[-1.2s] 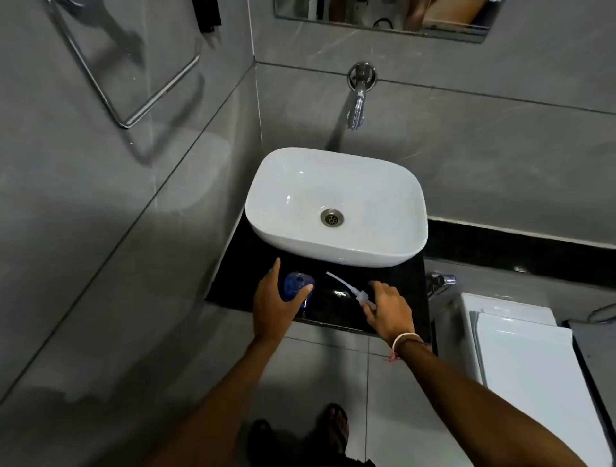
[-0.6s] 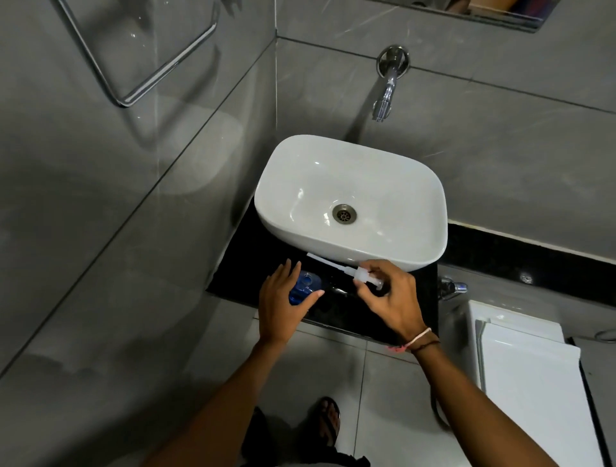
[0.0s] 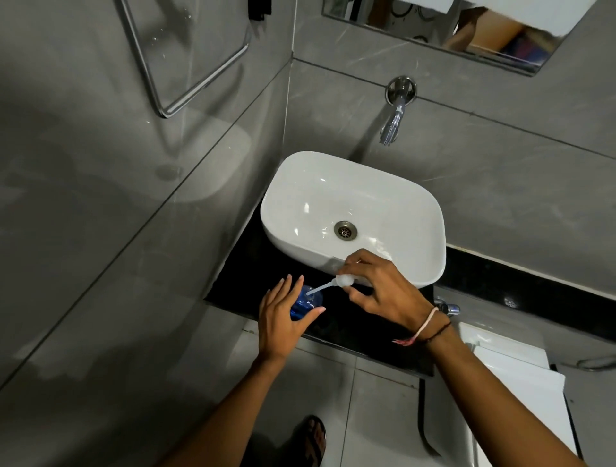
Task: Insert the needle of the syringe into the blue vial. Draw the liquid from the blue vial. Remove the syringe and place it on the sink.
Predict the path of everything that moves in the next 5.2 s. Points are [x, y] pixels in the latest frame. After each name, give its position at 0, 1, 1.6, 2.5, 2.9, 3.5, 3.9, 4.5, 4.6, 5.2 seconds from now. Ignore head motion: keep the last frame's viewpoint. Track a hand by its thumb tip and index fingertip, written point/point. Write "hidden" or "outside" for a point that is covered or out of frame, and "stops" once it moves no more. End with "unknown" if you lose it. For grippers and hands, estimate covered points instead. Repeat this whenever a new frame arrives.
white syringe-like pump with tube: [340, 281] [310, 290] [308, 290] [309, 290] [309, 289] [309, 289] [309, 290] [310, 285] [312, 289] [310, 292]
right hand: [346, 287]/[337, 274] [309, 309]/[318, 285] [308, 303]/[316, 282] [306, 297]/[305, 284] [306, 296]/[305, 283] [306, 295]/[305, 284] [302, 298]/[308, 279] [299, 291]/[303, 272] [310, 295]/[312, 280] [312, 303]/[316, 284]

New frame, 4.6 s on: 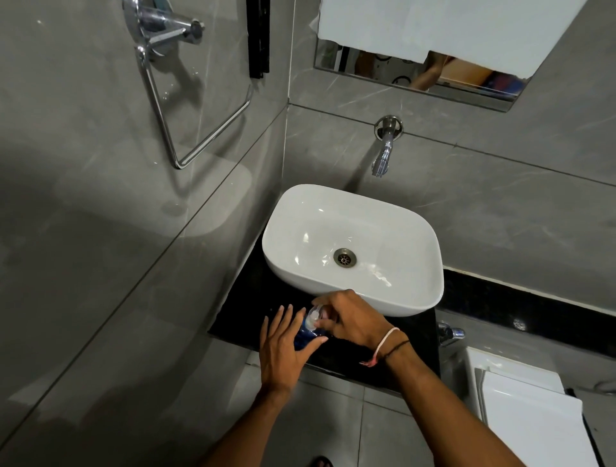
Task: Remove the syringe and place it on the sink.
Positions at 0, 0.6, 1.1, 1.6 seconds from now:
white syringe-like pump with tube: [314, 317] [312, 320] [313, 319] [285, 308]
small blue bottle: [305, 334] [305, 334] [306, 334] [281, 323]
left hand: [324, 336]/[301, 312] [323, 337]/[301, 311] [324, 336]/[301, 310] [296, 330]/[277, 301]
right hand: [312, 323]/[314, 308] [314, 331]/[318, 312] [318, 318]/[323, 303] [293, 313]/[293, 314]

